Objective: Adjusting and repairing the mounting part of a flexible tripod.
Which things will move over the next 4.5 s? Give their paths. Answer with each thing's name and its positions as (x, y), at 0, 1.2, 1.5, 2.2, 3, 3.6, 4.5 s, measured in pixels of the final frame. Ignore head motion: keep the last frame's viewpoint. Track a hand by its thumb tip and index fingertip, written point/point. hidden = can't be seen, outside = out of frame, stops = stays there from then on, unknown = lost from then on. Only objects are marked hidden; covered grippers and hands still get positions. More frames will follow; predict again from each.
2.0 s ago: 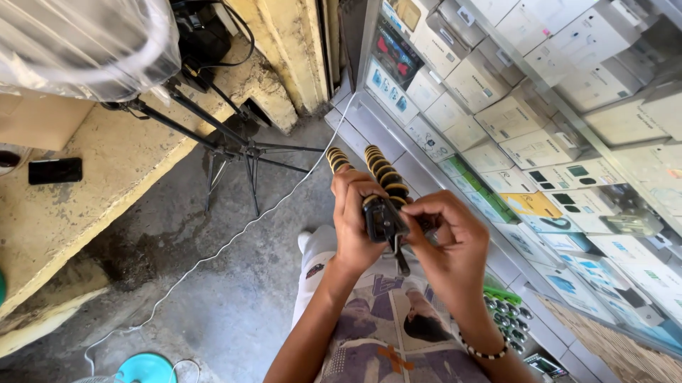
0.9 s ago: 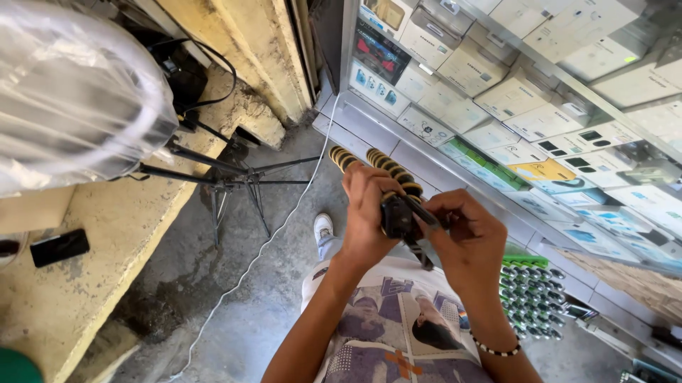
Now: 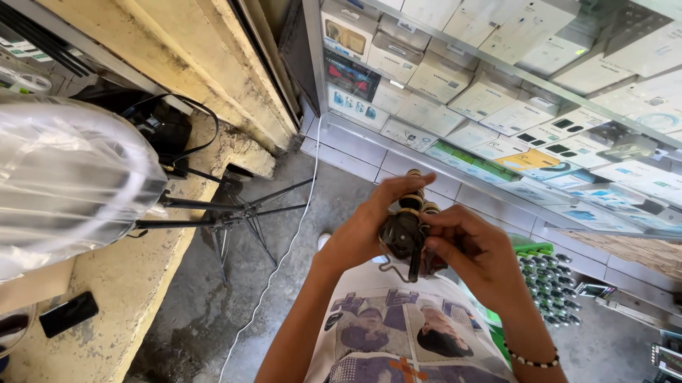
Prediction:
black and yellow flexible tripod: (406, 218) (413, 236) (403, 231) (362, 230) (362, 233) (410, 239) (479, 221)
left hand: (417, 247)/(422, 184) (435, 277)/(433, 226) (416, 270)/(419, 221) (383, 254)/(371, 215) (375, 272)/(373, 225) (426, 274)/(407, 191) (514, 276)/(536, 228)
right hand: (432, 246)/(425, 224) (433, 254)/(424, 243) (427, 277)/(422, 264) (380, 234)/(382, 226) (381, 256)/(380, 243) (434, 253)/(431, 244) (533, 288)/(509, 274)

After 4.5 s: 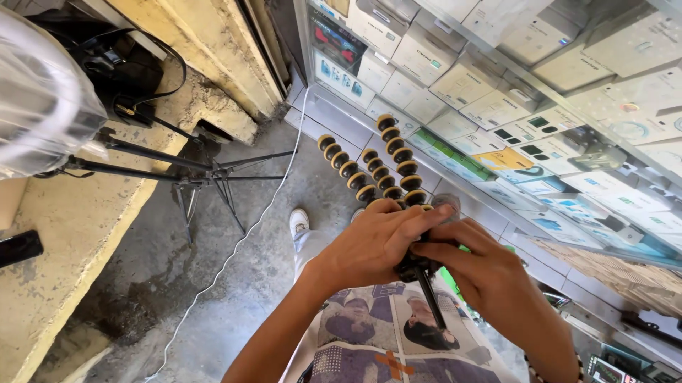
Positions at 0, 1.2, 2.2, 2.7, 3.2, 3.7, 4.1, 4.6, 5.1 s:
black and yellow flexible tripod: (399, 196) (383, 233) (362, 216) (348, 219) (347, 206) (345, 209) (353, 212) (362, 213) (394, 234)
dark patterned cloth: hidden hidden hidden hidden (390, 232) (380, 207) (385, 226) hidden hidden
left hand: (427, 256)/(444, 206) (394, 274)/(375, 155) (369, 264)/(379, 138) (355, 258)/(370, 141) (346, 254)/(360, 192) (353, 247)/(362, 135) (364, 249)/(366, 144) (365, 253)/(382, 158) (378, 271)/(434, 195)
right hand: (439, 269)/(418, 253) (418, 251)/(407, 237) (376, 233)/(375, 221) (360, 232)/(353, 221) (390, 234)/(384, 228) (358, 218)/(360, 205) (367, 242)/(368, 226) (372, 231)/(375, 224) (400, 248)/(406, 243)

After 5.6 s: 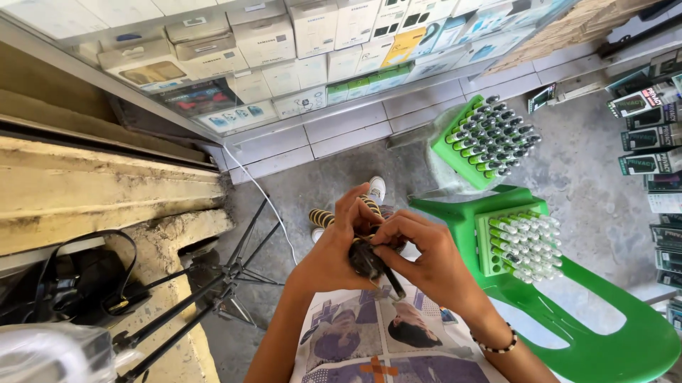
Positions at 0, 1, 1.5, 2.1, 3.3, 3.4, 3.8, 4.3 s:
black and yellow flexible tripod: (362, 245) (367, 213) (390, 177) (395, 201) (395, 192) (387, 188) (369, 181) (364, 196)
dark patterned cloth: hidden (402, 212) (429, 197) (435, 225) hidden hidden (383, 206) (382, 206)
left hand: (383, 284)/(367, 185) (392, 247)/(331, 169) (397, 216)/(389, 158) (398, 216)/(404, 180) (398, 214)/(404, 182) (396, 207)/(397, 175) (363, 192)/(373, 171) (369, 210)/(373, 183)
right hand: (376, 249)/(378, 245) (388, 208)/(384, 210) (410, 178)/(410, 180) (453, 196)/(436, 193) (413, 212)/(420, 206) (405, 204)/(410, 199) (388, 213)/(377, 191) (386, 216)/(386, 211)

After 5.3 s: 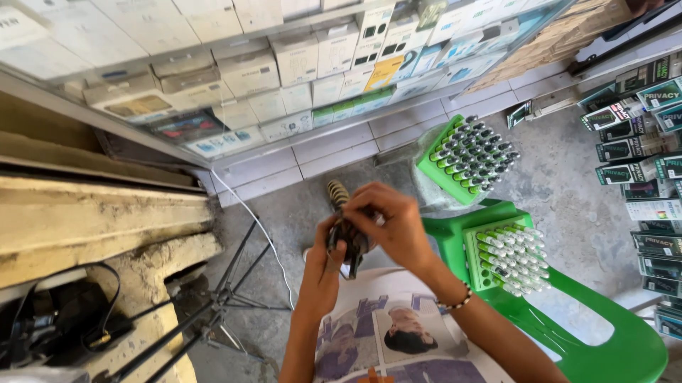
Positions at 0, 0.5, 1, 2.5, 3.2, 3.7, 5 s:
black and yellow flexible tripod: (343, 223) (331, 233) (347, 235) (480, 223) (371, 231) (338, 218) (361, 219)
dark patterned cloth: (365, 229) hidden hidden (495, 251) (419, 244) (360, 239) (387, 258)
left hand: (342, 242)/(344, 216) (321, 247)/(334, 217) (353, 258)/(357, 227) (487, 237)/(495, 215) (371, 246)/(377, 221) (334, 228)/(347, 212) (349, 230)/(364, 205)
right hand: (350, 217)/(347, 212) (349, 264)/(347, 254) (360, 245)/(354, 241) (497, 242)/(493, 236) (378, 231)/(373, 222) (363, 225)/(359, 214) (372, 262)/(369, 251)

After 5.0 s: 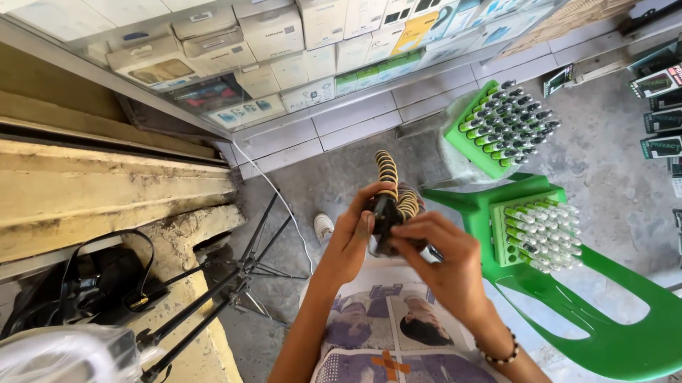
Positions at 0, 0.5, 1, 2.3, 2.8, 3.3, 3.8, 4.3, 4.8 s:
black and yellow flexible tripod: (387, 201) (374, 210) (374, 214) (401, 230) (426, 231) (428, 231) (422, 217) (403, 215) (405, 219)
dark patterned cloth: (413, 243) (401, 246) hidden (436, 229) (450, 235) (462, 239) (462, 235) (432, 236) (440, 252)
left hand: (374, 213)/(390, 187) (362, 228)/(379, 193) (377, 236)/(388, 200) (368, 232)/(380, 152) (398, 235)/(389, 159) (429, 225)/(423, 177) (376, 240)/(335, 168) (423, 254)/(405, 198) (444, 280)/(400, 206)
right hand: (396, 246)/(394, 235) (384, 242)/(392, 235) (391, 244)/(393, 239) (421, 243)/(415, 229) (444, 249)/(444, 238) (446, 250)/(452, 243) (446, 244)/(456, 237) (417, 247)/(427, 230) (420, 249)/(431, 248)

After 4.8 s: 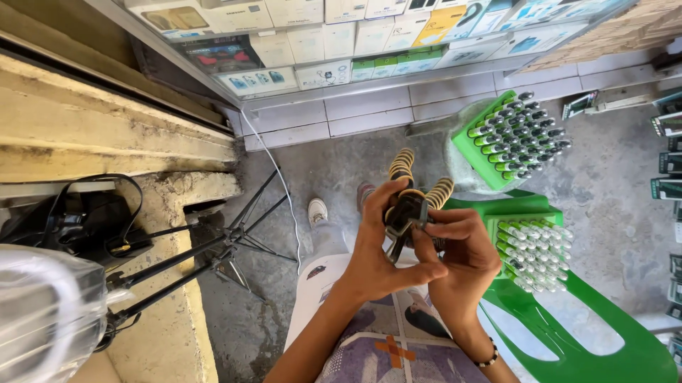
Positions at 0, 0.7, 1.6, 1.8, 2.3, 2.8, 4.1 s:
black and yellow flexible tripod: (409, 202) (392, 213) (383, 226) (381, 227) (380, 231) (378, 225) (386, 219)
dark patterned cloth: (439, 243) (432, 223) (414, 219) (414, 220) (417, 232) (415, 235) (435, 229)
left hand: (440, 270)/(406, 186) (437, 267)/(416, 175) (413, 268)/(389, 167) (407, 271)/(375, 167) (400, 254)/(379, 167) (401, 247)/(368, 162) (405, 239)/(367, 164)
right hand: (418, 237)/(431, 237) (404, 216)/(409, 211) (391, 229)/(391, 220) (393, 227)/(396, 220) (389, 237)/(385, 229) (399, 248)/(398, 234) (446, 239)/(452, 216)

